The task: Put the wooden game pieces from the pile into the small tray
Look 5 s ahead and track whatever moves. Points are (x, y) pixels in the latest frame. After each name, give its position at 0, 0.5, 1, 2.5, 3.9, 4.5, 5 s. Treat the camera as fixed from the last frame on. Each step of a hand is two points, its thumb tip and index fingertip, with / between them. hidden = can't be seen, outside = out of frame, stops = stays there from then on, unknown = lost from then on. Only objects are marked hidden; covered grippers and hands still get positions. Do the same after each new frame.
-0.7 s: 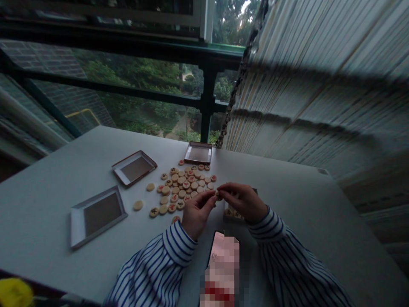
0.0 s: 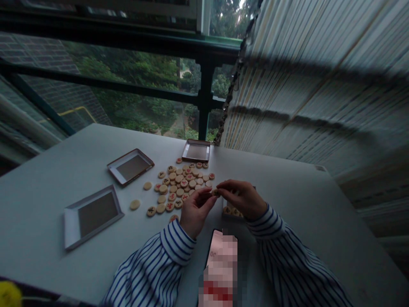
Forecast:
round wooden game piece: (215, 192) (214, 192) (215, 194) (213, 192) (230, 194) hidden hidden
left hand: (215, 198)/(212, 189) (212, 194)/(211, 190) (212, 195)/(212, 190) (213, 195)/(213, 191) (219, 209)/(222, 199) (220, 213)/(225, 205) (221, 215)/(224, 206)
right hand: (220, 191)/(216, 190) (218, 193)/(215, 190) (217, 194)/(215, 191) (214, 197)/(213, 192) (231, 196)/(228, 192) (230, 200)/(228, 198) (230, 201)/(230, 200)

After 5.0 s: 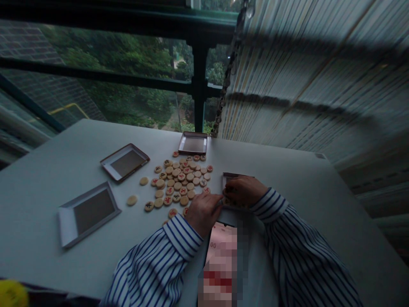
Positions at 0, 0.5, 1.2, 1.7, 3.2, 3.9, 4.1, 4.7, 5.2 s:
right hand: (229, 193)/(229, 192) (228, 194)/(228, 193) (230, 194)/(228, 193) (230, 195)/(227, 193) (227, 202)/(226, 201) (227, 203)/(225, 201) (228, 202)/(225, 202) (232, 194)/(227, 192) (231, 194)/(229, 194)

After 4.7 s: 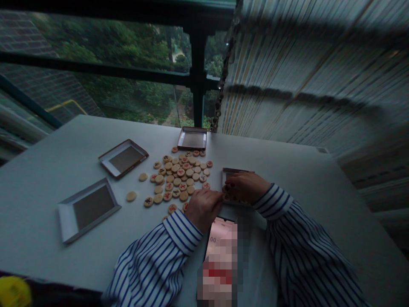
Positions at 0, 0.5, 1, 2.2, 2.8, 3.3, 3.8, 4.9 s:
left hand: (221, 202)/(224, 197) (221, 202)/(224, 197) (221, 202)/(224, 195) (170, 182)/(169, 176) (157, 186)/(158, 180) (167, 185)/(168, 180) (176, 196)/(176, 189) (177, 195)/(177, 188)
right hand: (232, 190)/(227, 187) (231, 189)/(229, 189) (233, 187)/(231, 186) (255, 164)/(248, 158) (241, 173)/(235, 166) (230, 171)/(224, 163) (192, 189)/(189, 184) (191, 195)/(187, 189)

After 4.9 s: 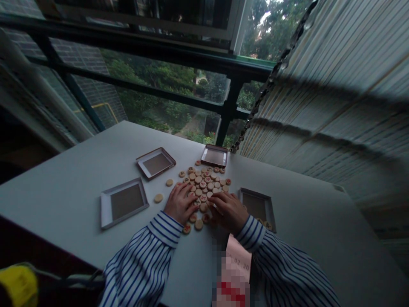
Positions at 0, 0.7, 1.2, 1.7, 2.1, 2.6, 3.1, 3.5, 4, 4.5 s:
round wooden game piece: hidden (193, 203) (205, 201) (226, 203) (238, 204) (247, 202) stops
left hand: (197, 206)/(197, 199) (198, 202)/(196, 196) (206, 205)/(206, 198) (225, 207)/(226, 200) (240, 207)/(240, 201) (247, 205)/(247, 198) (246, 208)/(248, 202) stops
right hand: (211, 207)/(208, 201) (214, 204)/(210, 197) (231, 197)/(227, 190) (246, 198)/(241, 194) (252, 201)/(248, 199) (256, 201)/(252, 200) (250, 204)/(248, 203) (251, 204)/(248, 203) (252, 205)/(248, 201) (250, 205)/(248, 204)

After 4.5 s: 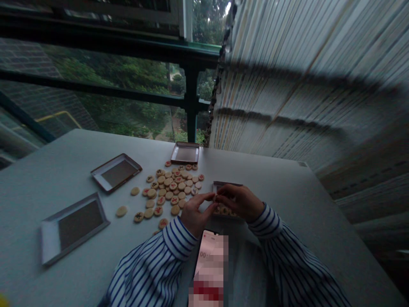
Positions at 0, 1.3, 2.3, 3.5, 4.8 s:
round wooden game piece: (217, 198) (223, 197) (224, 202) stops
left hand: (215, 204)/(215, 195) (210, 201)/(212, 196) (215, 214)/(216, 201) (215, 213)/(217, 201) (201, 194)/(201, 183)
right hand: (218, 198)/(218, 197) (223, 200)/(220, 194) (225, 203)/(225, 201) (227, 204)/(225, 204) (229, 187)/(225, 183)

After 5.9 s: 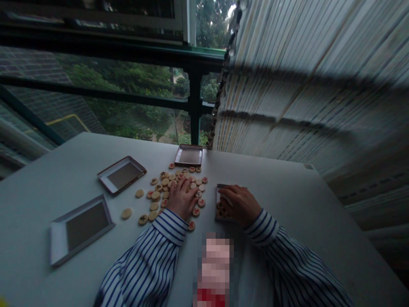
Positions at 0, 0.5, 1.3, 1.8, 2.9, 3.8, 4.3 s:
round wooden game piece: hidden (195, 191) (206, 194) (219, 196) (224, 203) stops
left hand: (196, 197)/(199, 190) (197, 196)/(197, 190) (206, 198)/(205, 191) (220, 202)/(219, 194) (224, 208)/(224, 200) stops
right hand: (222, 198)/(218, 193) (222, 201)/(218, 192) (224, 201)/(219, 187) (234, 193)/(232, 188) (228, 204)/(225, 202) (233, 204)/(228, 203) (230, 207)/(228, 206)

